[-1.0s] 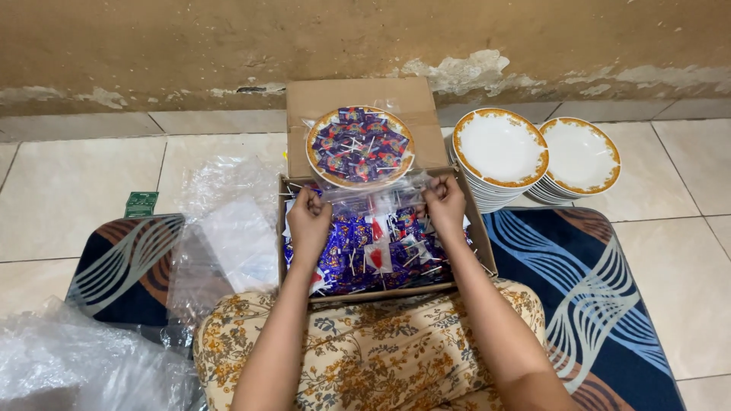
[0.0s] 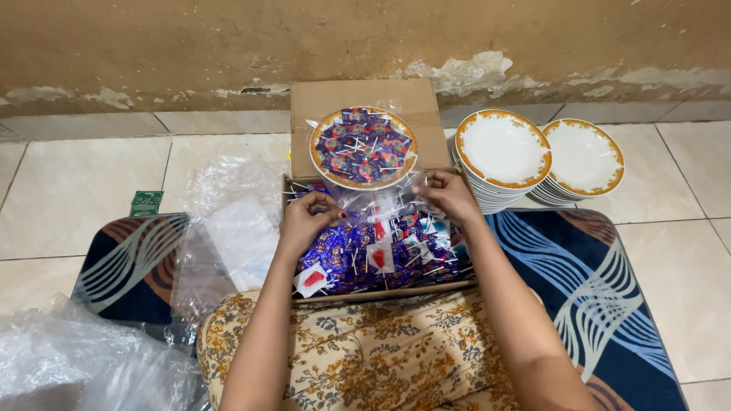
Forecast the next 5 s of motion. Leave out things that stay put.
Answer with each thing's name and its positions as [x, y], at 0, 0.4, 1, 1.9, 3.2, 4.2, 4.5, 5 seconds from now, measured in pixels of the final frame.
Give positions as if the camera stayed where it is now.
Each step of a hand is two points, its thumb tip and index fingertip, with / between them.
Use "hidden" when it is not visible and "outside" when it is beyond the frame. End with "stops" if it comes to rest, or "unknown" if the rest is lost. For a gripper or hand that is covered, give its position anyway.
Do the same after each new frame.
clear plastic bag: [370, 191] [371, 191] [371, 195] [371, 206] [371, 215] stops
left hand: [346, 217]/[336, 205] [347, 230]/[344, 215] [324, 228]/[319, 227] [328, 252]/[332, 234] [323, 281]/[325, 276] [318, 267]/[319, 265] [326, 274]/[323, 269] [318, 275]/[321, 269]
right hand: [413, 192]/[420, 183] [421, 195]/[427, 187] [439, 203]/[439, 192] [427, 226]/[427, 217] [436, 254]/[437, 250] [436, 246]/[438, 243] [444, 245]/[444, 231] [441, 249]/[441, 240]

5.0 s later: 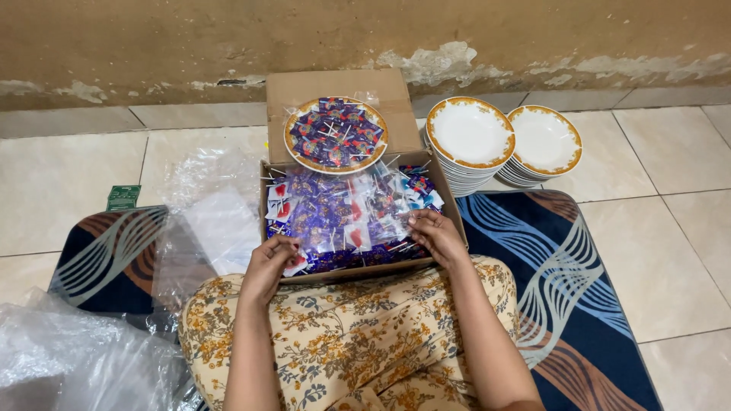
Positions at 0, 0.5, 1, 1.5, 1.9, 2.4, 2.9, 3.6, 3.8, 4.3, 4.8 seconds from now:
gold-rimmed plate of lollipops: [336, 134] [336, 134] [336, 134] [336, 134] [336, 134] [336, 134] [345, 139] [361, 152] [379, 167] [403, 176] [455, 188]
clear plastic bag: [344, 191] [344, 192] [344, 192] [343, 190] [342, 188] [345, 182] [356, 190] [364, 194] [374, 192] [397, 190] [432, 194]
left hand: [295, 250]/[297, 244] [301, 258]/[298, 227] [298, 251]/[299, 241] [296, 236]/[298, 231] [304, 244]/[297, 228] [309, 164]/[291, 159] [321, 181]/[316, 170] [319, 161]/[316, 157] [335, 165]/[332, 155] [356, 167]/[357, 149] [379, 225]/[378, 216]
right hand: [410, 222]/[410, 214] [411, 221]/[412, 214] [411, 220]/[414, 214] [411, 211]/[410, 211] [406, 214]/[406, 208] [378, 165]/[381, 156] [399, 187]/[401, 176] [410, 205]/[409, 201] [403, 183]/[405, 184] [485, 159]/[442, 161] [501, 201]/[490, 198]

